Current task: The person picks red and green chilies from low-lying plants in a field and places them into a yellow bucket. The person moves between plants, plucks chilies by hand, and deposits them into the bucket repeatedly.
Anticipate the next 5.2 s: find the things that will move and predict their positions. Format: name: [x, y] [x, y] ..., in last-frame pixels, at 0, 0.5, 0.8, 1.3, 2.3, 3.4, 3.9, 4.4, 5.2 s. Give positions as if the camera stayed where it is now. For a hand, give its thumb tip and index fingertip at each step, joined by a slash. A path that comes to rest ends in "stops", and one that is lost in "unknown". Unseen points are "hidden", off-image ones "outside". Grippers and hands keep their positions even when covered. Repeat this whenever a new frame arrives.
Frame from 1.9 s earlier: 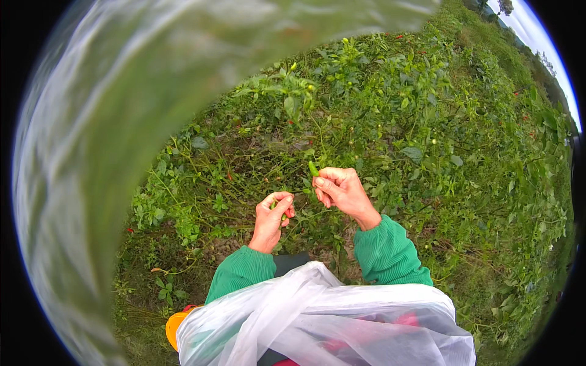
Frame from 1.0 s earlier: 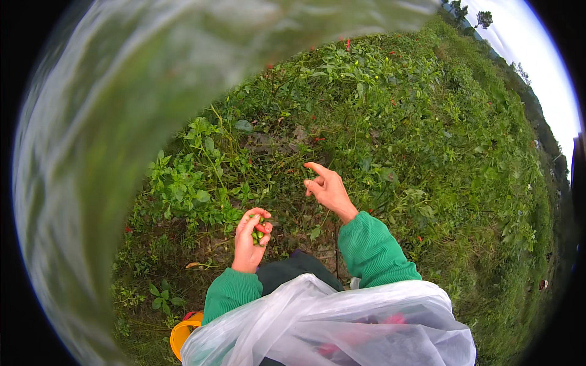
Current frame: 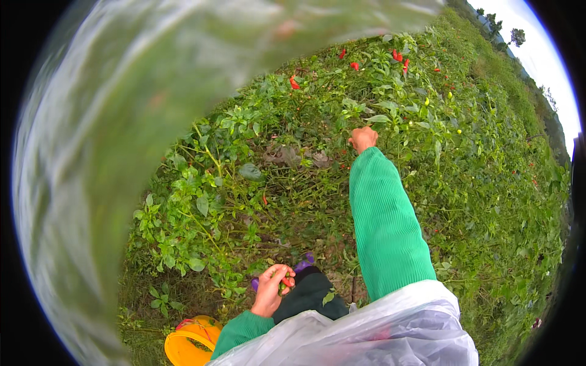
handful of green chilies: [283, 285] [284, 276] [275, 267] [271, 280] [287, 269] [281, 280] [331, 190] hidden hidden
slender green chili: hidden [319, 180] [282, 257] hidden hidden hidden hidden hidden hidden
left hand: [284, 267]/[289, 270] [289, 262]/[293, 263] [278, 257]/[279, 249] [267, 263]/[272, 265] [290, 260]/[289, 250] [281, 261]/[283, 263] [346, 192]/[344, 185] [351, 168]/[351, 161] [338, 173]/[338, 165]
right hand: [355, 134]/[362, 132] [317, 187]/[315, 193] [288, 263]/[296, 263] [293, 224]/[291, 218] [296, 264]/[306, 265] [433, 140]/[437, 134] [382, 151]/[381, 138] [373, 175]/[377, 168] [365, 178]/[370, 179]

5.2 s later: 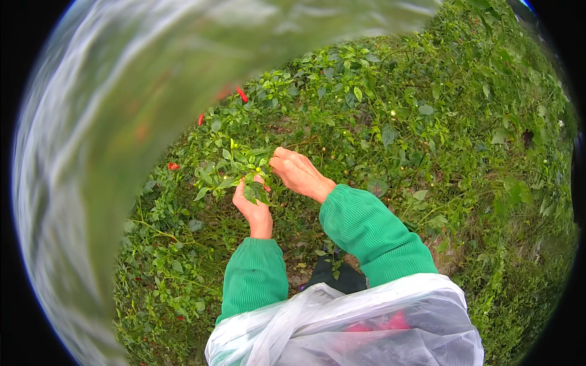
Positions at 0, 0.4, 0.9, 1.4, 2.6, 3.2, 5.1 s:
handful of green chilies: hidden hidden [257, 209] [271, 222] [275, 211] hidden hidden
left hand: [256, 182]/[253, 175] [261, 175]/[257, 174] [245, 191]/[250, 191] [266, 208]/[271, 200] [287, 200]/[284, 197] [255, 159]/[257, 155] [251, 192]/[252, 185]
right hand: [278, 170]/[282, 169] [282, 171]/[276, 168] [296, 178]/[294, 167] [315, 164]/[311, 156] [295, 199]/[295, 196] [291, 188]/[302, 186] [276, 178]/[275, 174]

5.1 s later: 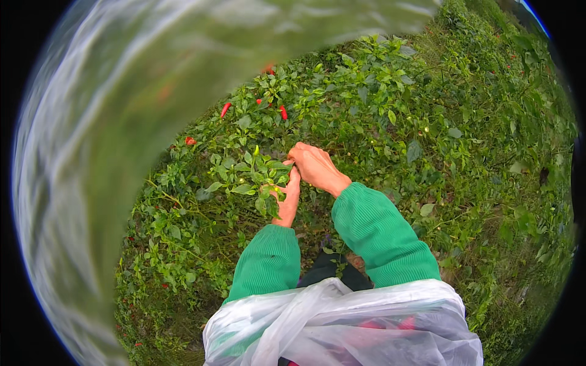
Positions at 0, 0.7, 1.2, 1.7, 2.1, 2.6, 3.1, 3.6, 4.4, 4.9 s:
handful of green chilies: hidden [270, 229] [254, 355] hidden hidden hidden hidden hidden hidden hidden
leafy branch bearing red chilies: [271, 108] [271, 108] [271, 108] [271, 108] [271, 108] [271, 108] [318, 205] [335, 221] [298, 231] [297, 226]
left hand: [266, 173]/[269, 166] [266, 213]/[269, 206] [244, 354]/[244, 349] outside [238, 328]/[240, 319] [298, 136]/[291, 127] [314, 212]/[315, 215] [333, 235]/[335, 230] [296, 218]/[294, 212] [295, 218]/[302, 221]
right hand: [295, 165]/[294, 160] [311, 146]/[312, 146] [334, 116]/[332, 105] [332, 138]/[328, 133] [321, 188]/[317, 188] [319, 202]/[315, 203] [330, 234]/[328, 229] [317, 157]/[317, 156] [314, 222]/[302, 209] [302, 203]/[303, 198]

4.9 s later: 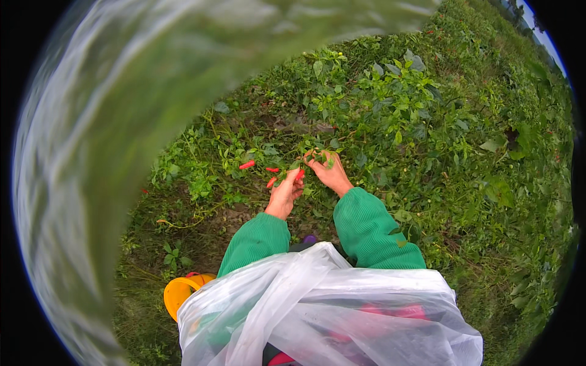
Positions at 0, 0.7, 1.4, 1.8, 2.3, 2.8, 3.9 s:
handful of mostly red chilies: [299, 178] [294, 196] hidden hidden hidden [283, 185] [274, 173]
leafy branch bearing red chilies: [295, 167] [295, 158] [290, 159] [285, 162] [292, 149] [280, 150] [273, 151]
left hand: [295, 169]/[300, 175] [296, 189]/[300, 188] [293, 164]/[295, 167] [290, 169]/[293, 176] [296, 192]/[297, 189] [278, 172]/[277, 172] [285, 166]/[284, 167]
right hand: [308, 158]/[311, 157] [316, 151]/[314, 150] [306, 170]/[299, 153] [305, 165]/[298, 156] [305, 144]/[314, 146] [293, 150]/[296, 145] [288, 159]/[295, 161]

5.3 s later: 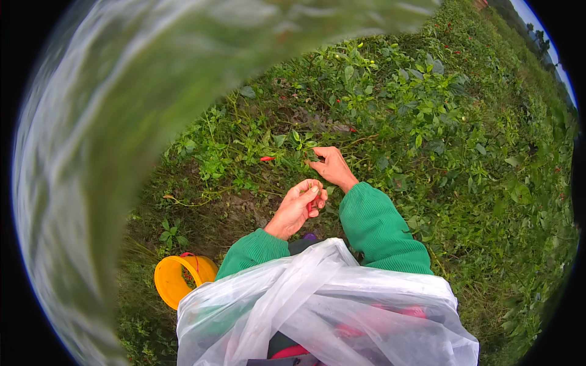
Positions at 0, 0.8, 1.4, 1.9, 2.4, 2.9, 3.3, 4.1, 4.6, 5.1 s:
handful of mostly red chilies: [312, 203] hidden hidden hidden [254, 207] hidden hidden [230, 185] [237, 188] [204, 208]
leafy branch bearing red chilies: [295, 150] [298, 166] [295, 183] [297, 195] [311, 217] [321, 224] hidden hidden hidden hidden
left hand: [317, 185]/[320, 189] [283, 182]/[282, 179] [286, 198]/[290, 192] [281, 202]/[282, 196] [255, 192]/[256, 196] [299, 211]/[302, 214] [271, 207]/[274, 219] [236, 194]/[244, 172] [241, 198]/[246, 170] [210, 209]/[217, 202]
right hand: [309, 163]/[326, 158] [315, 174]/[307, 164] [303, 194]/[300, 184] [309, 197]/[311, 194] [330, 226]/[327, 223] [332, 238]/[329, 230] [315, 211]/[314, 205] [272, 160]/[270, 156] [232, 192]/[230, 181] [251, 164]/[253, 162]

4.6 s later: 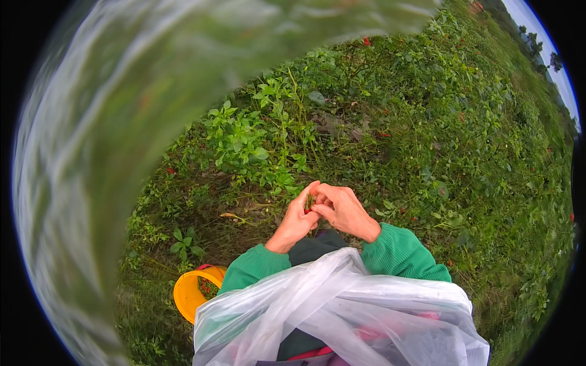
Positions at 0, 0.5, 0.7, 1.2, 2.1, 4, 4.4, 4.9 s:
handful of mostly red chilies: [309, 202] [272, 226] [245, 241] [257, 233] [285, 213] hidden [256, 250] hidden
leafy branch with long green chilies: hidden [269, 45] [269, 45] [269, 45] [415, 181] [295, 283] [292, 275] [293, 278]
left hand: [318, 213]/[317, 182] [283, 227]/[288, 218] [253, 232]/[259, 234] [232, 238]/[239, 240] [304, 203]/[308, 200] [265, 241]/[265, 238] [275, 239]/[269, 230] [273, 236]/[269, 231]
right hand: [316, 208]/[312, 196] [326, 176]/[326, 174] [317, 114]/[317, 105] [296, 59]/[303, 47] [381, 181]/[369, 173] [278, 232]/[280, 236] [273, 227]/[273, 231] [293, 238]/[291, 238]

